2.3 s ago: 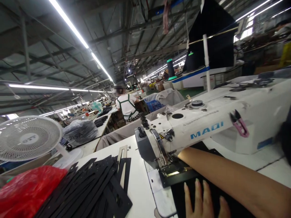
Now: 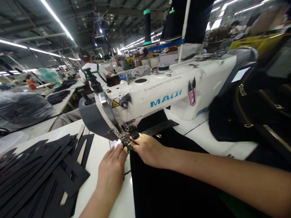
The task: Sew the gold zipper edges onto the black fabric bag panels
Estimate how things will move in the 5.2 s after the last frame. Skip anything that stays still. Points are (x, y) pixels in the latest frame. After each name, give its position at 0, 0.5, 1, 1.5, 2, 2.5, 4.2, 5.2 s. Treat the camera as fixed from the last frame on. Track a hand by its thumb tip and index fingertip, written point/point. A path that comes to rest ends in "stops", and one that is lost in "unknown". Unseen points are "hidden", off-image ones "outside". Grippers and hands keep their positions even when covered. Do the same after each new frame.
black fabric panel with gold zipper: (175, 176) (175, 175) (167, 175) (163, 164) (162, 173) (170, 173) (167, 156) (166, 164)
black slotted rectangular template: (152, 132) (153, 133) (153, 133) (151, 132) (156, 174) (163, 177) (137, 169) (137, 176)
left hand: (123, 156)/(128, 150) (127, 152)/(128, 150) (125, 149)/(127, 149) (120, 151)/(124, 151) (145, 169)/(146, 161) (161, 198)/(167, 183) (127, 174)/(132, 153) (122, 175)/(132, 157)
right hand: (137, 150)/(133, 149) (138, 148)/(137, 150) (135, 146)/(133, 148) (133, 144)/(133, 141) (177, 193)/(175, 202) (178, 191)/(174, 209) (162, 110)/(159, 120) (136, 158)/(126, 159)

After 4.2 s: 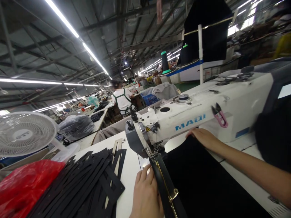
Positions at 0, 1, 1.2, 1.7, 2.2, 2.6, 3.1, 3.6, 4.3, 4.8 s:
black fabric panel with gold zipper: (202, 182) (202, 191) (203, 191) (198, 176) (211, 193) (210, 190) (199, 175) (192, 162) (191, 162) (189, 163)
black slotted rectangular template: (169, 191) (170, 197) (174, 198) (167, 190) (170, 203) (168, 200) (164, 184) (160, 172) (162, 172) (164, 173)
left hand: (159, 192)/(162, 172) (155, 193)/(163, 176) (155, 195)/(164, 176) (155, 191)/(164, 177) (162, 212)/(172, 197) (162, 205)/(171, 196) (156, 184)/(164, 178) (158, 187)/(165, 176) (157, 195)/(162, 173) (159, 196)/(164, 180)
right hand: (189, 128)/(188, 139) (167, 177)/(157, 176) (167, 176)/(157, 174) (173, 188)/(168, 190) outside outside (181, 204)/(167, 203) (165, 189)/(164, 187) (161, 160)/(161, 161) (161, 160)/(163, 161)

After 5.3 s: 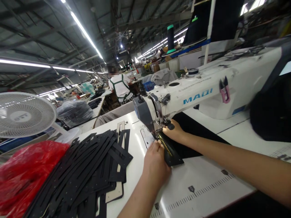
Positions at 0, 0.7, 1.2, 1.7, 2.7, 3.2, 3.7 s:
black fabric panel with gold zipper: (191, 133) (191, 130) (187, 133) (187, 134) (186, 128) (182, 125) (182, 124)
black slotted rectangular template: (165, 144) (161, 138) (162, 139) (162, 140) (159, 134) (156, 131) (156, 131)
left hand: (164, 162)/(167, 147) (161, 157)/(167, 146) (163, 158)/(171, 152) (161, 159)/(166, 150) (159, 146)/(164, 145) (156, 144)/(161, 142) (156, 143)/(160, 141)
right hand: (162, 128)/(163, 131) (172, 144)/(164, 146) (197, 124)/(201, 128) (203, 126)/(196, 126) (169, 144)/(161, 144) (166, 140)/(159, 141) (166, 138)/(159, 141)

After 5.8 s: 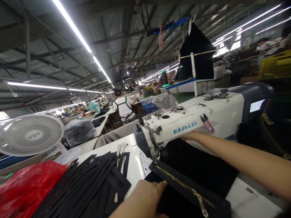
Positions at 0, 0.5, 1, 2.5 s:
black fabric panel with gold zipper: (196, 176) (195, 173) (203, 186) (198, 193)
black slotted rectangular template: (189, 189) (178, 164) (177, 157) (177, 154)
left hand: outside/(172, 192) (182, 193)/(188, 186) (164, 186)/(163, 172) (155, 169)/(159, 169)

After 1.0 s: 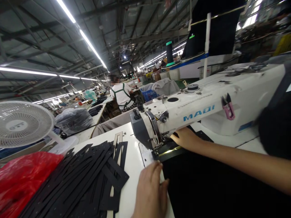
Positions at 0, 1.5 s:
black fabric panel with gold zipper: (214, 182) (207, 188)
left hand: (165, 181)/(164, 165) (155, 160)/(159, 161)
right hand: (166, 143)/(165, 141) (166, 155)/(159, 156)

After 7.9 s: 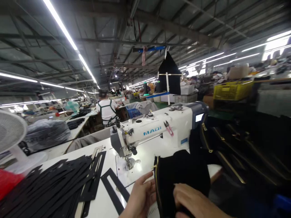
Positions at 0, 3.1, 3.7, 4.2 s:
black fabric panel with gold zipper: (181, 179) (177, 170) (176, 181) (175, 182)
left hand: (154, 176)/(154, 171) (138, 179)/(145, 173) (160, 213)/(144, 165) (158, 216)/(144, 166)

